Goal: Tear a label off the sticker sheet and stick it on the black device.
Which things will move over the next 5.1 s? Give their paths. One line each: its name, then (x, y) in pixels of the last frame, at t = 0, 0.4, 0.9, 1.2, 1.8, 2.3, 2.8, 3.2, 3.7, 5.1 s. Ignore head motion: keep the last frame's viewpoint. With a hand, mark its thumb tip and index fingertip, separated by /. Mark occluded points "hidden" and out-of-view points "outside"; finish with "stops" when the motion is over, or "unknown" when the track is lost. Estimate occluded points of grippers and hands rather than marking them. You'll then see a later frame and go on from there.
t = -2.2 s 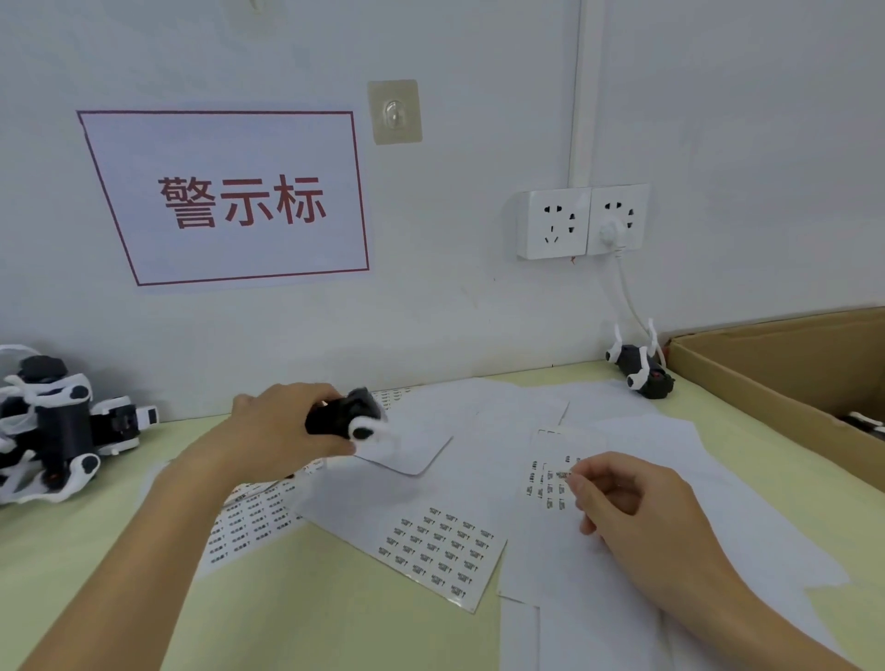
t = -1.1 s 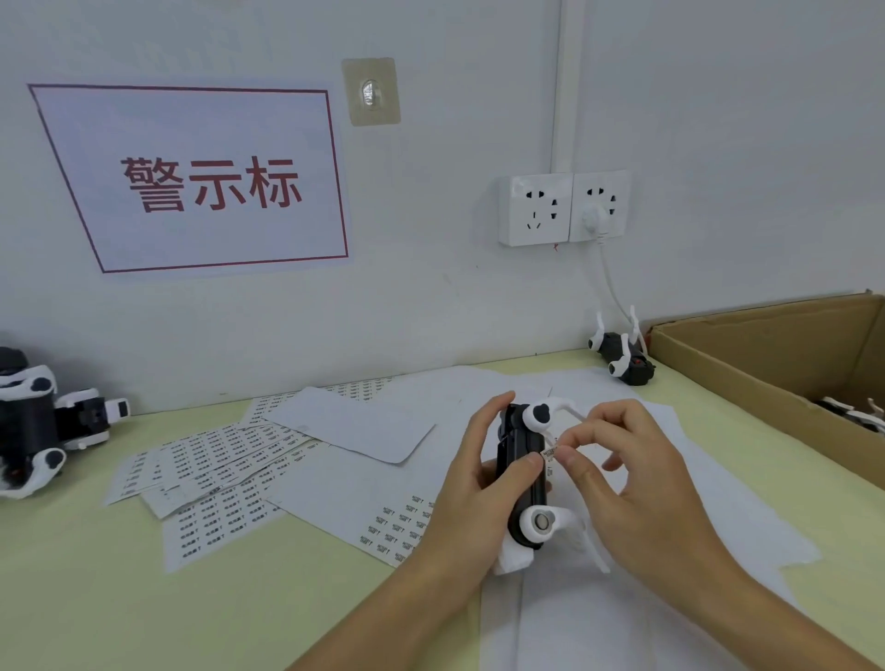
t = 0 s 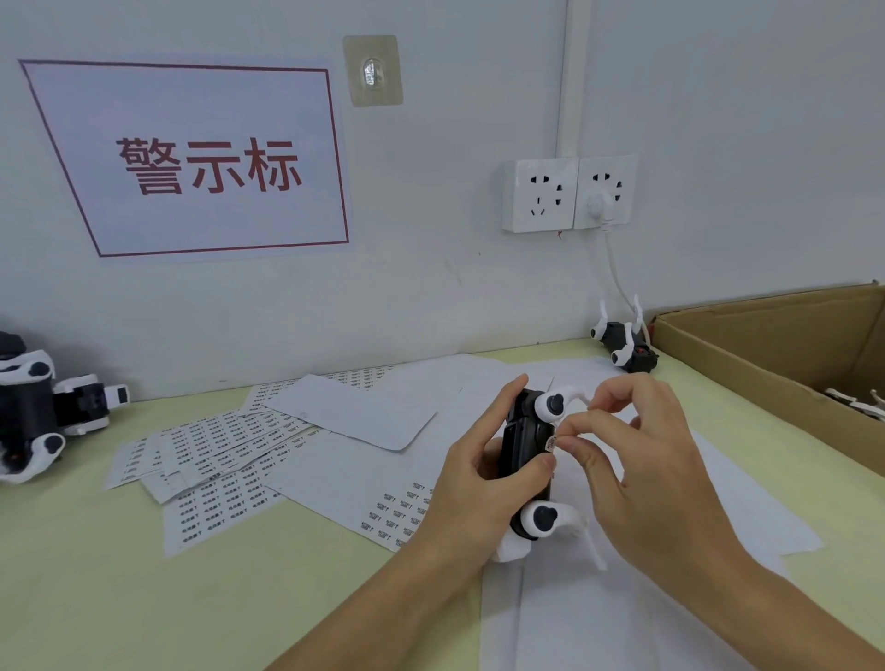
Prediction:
black device with white legs: (527, 463) (527, 464) (527, 466) (526, 468) (529, 471) (510, 457) (507, 456) (494, 450) (496, 452) (535, 425)
small white label: (550, 444) (550, 440) (549, 441) (546, 443) (551, 445) (524, 429) (521, 430) (505, 421) (507, 424) (555, 411)
left hand: (556, 460)/(539, 379) (560, 450)/(543, 383) (557, 450)/(547, 390) (553, 452)/(547, 393) (554, 456)/(550, 394) (531, 438)/(518, 384) (519, 439)/(524, 385) (505, 432)/(525, 391) (508, 432)/(511, 385) (513, 437)/(498, 423)
right hand: (575, 438)/(565, 433) (572, 435)/(564, 432) (569, 429)/(568, 433) (570, 425)/(571, 430) (574, 428)/(573, 431) (585, 451)/(543, 417) (604, 471)/(519, 413) (593, 487)/(504, 434) (591, 480)/(506, 417) (602, 397)/(586, 412)

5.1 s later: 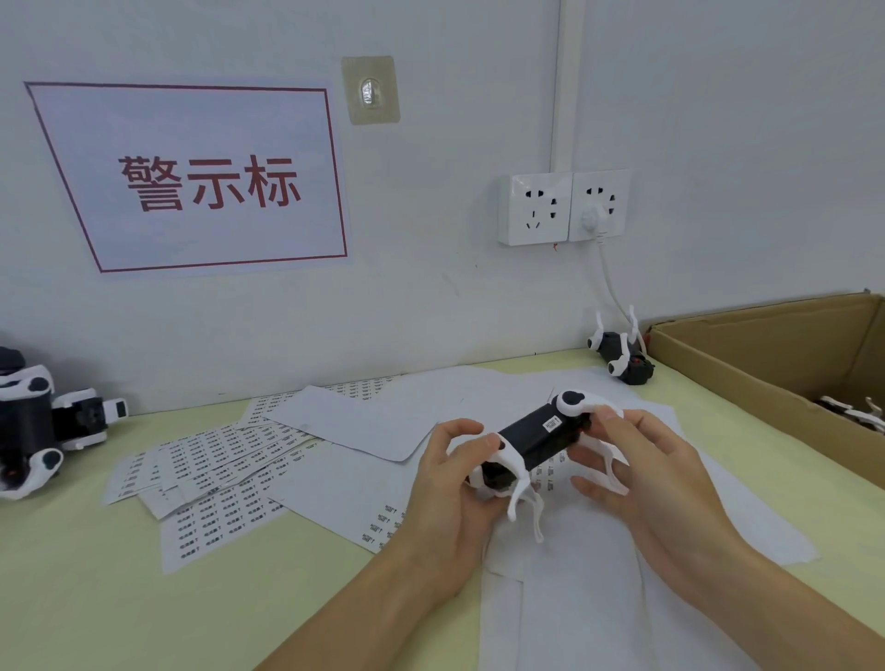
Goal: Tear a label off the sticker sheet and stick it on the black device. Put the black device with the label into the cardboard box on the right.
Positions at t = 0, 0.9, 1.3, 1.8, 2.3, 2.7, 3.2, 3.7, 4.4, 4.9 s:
black device with white legs: (532, 437) (533, 464) (585, 438) (708, 392) hidden hidden hidden hidden hidden hidden
small white label: (552, 423) (551, 463) (605, 427) (734, 389) hidden hidden hidden hidden hidden hidden
left hand: (510, 450)/(495, 435) (481, 432)/(482, 448) (477, 425)/(512, 419) (569, 558)/(583, 560) unknown
right hand: (598, 409)/(582, 424) (571, 438)/(535, 445) (612, 426)/(573, 437) (754, 396)/(702, 390) unknown

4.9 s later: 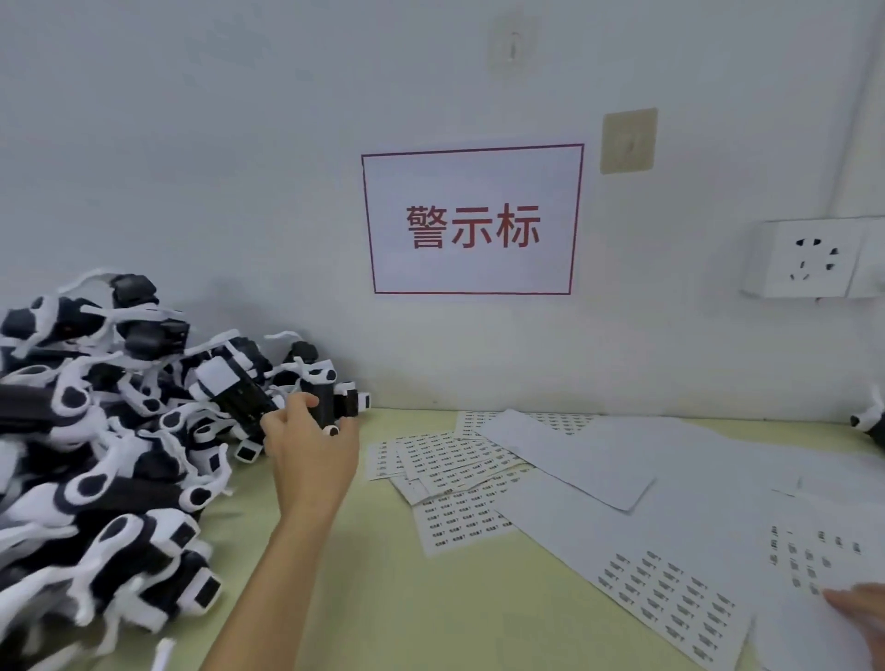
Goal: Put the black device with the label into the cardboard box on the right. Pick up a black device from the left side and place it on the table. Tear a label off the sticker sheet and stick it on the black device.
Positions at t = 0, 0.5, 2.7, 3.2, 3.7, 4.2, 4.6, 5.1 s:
black device with white legs: (317, 401) hidden hidden (436, 469) stops
large sticker sheet: (657, 533) (657, 533) (657, 533) (657, 533) (657, 533) (619, 470) (634, 484) (676, 516)

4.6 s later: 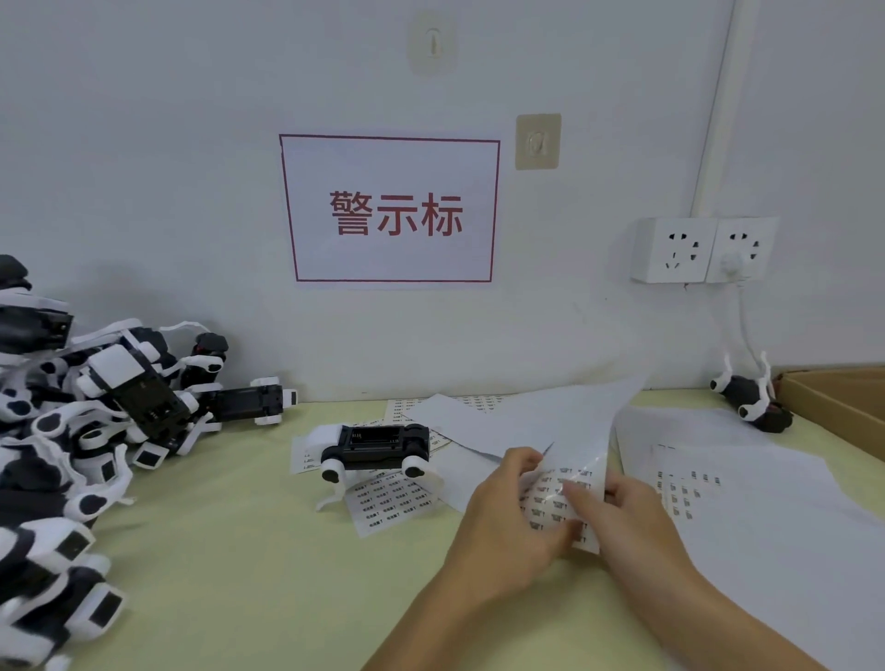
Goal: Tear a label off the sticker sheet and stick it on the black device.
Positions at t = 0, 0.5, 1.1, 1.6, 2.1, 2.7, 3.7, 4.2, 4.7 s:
large sticker sheet: (553, 440) (590, 461) (607, 464) (655, 480) stops
narrow sticker sheet: (477, 425) (489, 431) (514, 455) (532, 399) (592, 508) (617, 434) (565, 424) (598, 425) (596, 461)
left hand: (581, 520)/(553, 463) (528, 489)/(517, 436) (534, 485)/(533, 495) (459, 397)/(483, 401) (497, 372)/(520, 386) (537, 412)/(521, 409) (518, 402)/(515, 402) (491, 413)/(461, 414) (609, 446)/(613, 431)
right hand: (566, 488)/(550, 490) (623, 502)/(610, 490) (651, 494)/(663, 501) (657, 452)/(624, 442) (583, 481)/(557, 473) (624, 458)/(612, 451) (613, 464)/(585, 467) (650, 436)/(640, 429) (627, 445)/(606, 441)

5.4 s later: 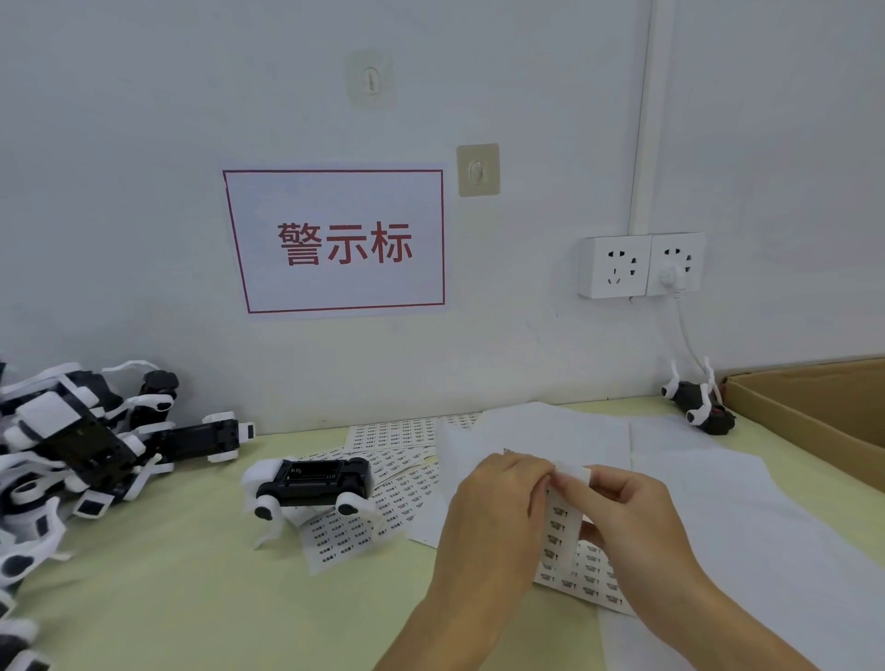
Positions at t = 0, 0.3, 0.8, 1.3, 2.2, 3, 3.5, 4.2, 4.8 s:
small white label: hidden hidden hidden (544, 479) (510, 459) (526, 466) (540, 478) (541, 489) (540, 486)
left hand: (545, 464)/(561, 473) (536, 470)/(537, 503) (541, 472)/(540, 491) (545, 471)/(551, 482) (509, 458)/(524, 469) (529, 473)/(542, 481) (533, 479)/(547, 488) (537, 488)/(549, 498) (372, 461)/(407, 423)
right hand: (552, 473)/(541, 492) (547, 470)/(530, 498) (547, 472)/(527, 500) (546, 476)/(531, 500) (590, 472)/(585, 449) (550, 503)/(517, 470) (563, 498)/(539, 488) (548, 488)/(539, 494) (539, 500)/(535, 498)

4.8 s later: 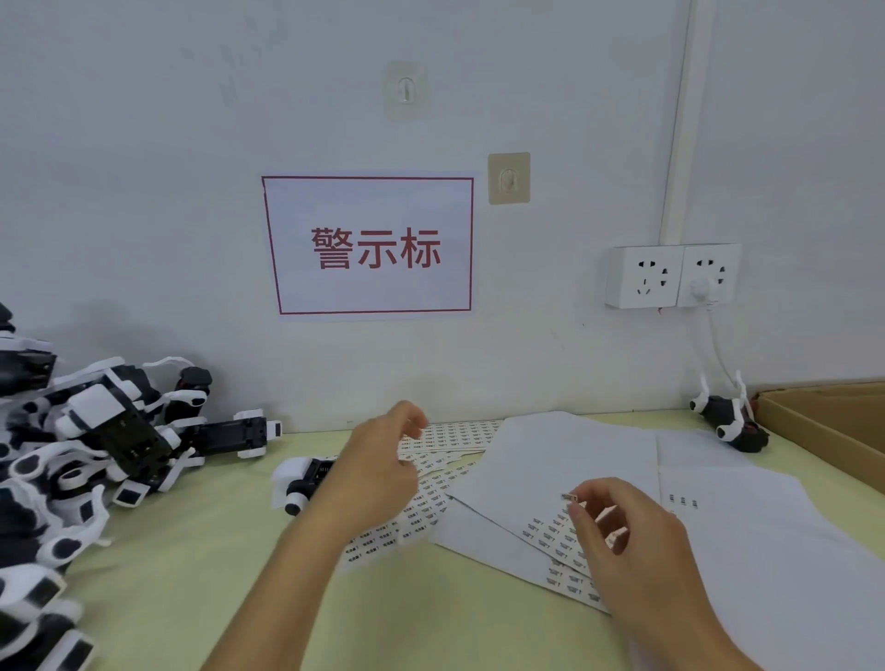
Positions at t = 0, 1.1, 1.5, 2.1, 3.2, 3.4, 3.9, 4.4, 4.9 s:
black device with white legs: (321, 480) (378, 393) (386, 385) (400, 386) (399, 384) (395, 380) (388, 376) (392, 382) (394, 383)
small white label: (568, 497) (467, 351) (460, 357) (451, 371) (450, 368) (445, 367) stops
left hand: (400, 464)/(435, 427) (421, 378)/(391, 343) (436, 384)/(431, 310) (455, 393)/(456, 306) (453, 376)/(453, 301) (447, 373)/(454, 302) (440, 371)/(446, 298) (440, 377)/(449, 307) (443, 379)/(443, 308)
right hand: (566, 510)/(563, 508) (471, 335)/(463, 350) (458, 341)/(457, 352) (449, 361)/(452, 375) (453, 362)/(448, 369) (449, 362)/(446, 365) (444, 357)/(444, 356) (444, 347)/(447, 351) (448, 345)/(462, 346)

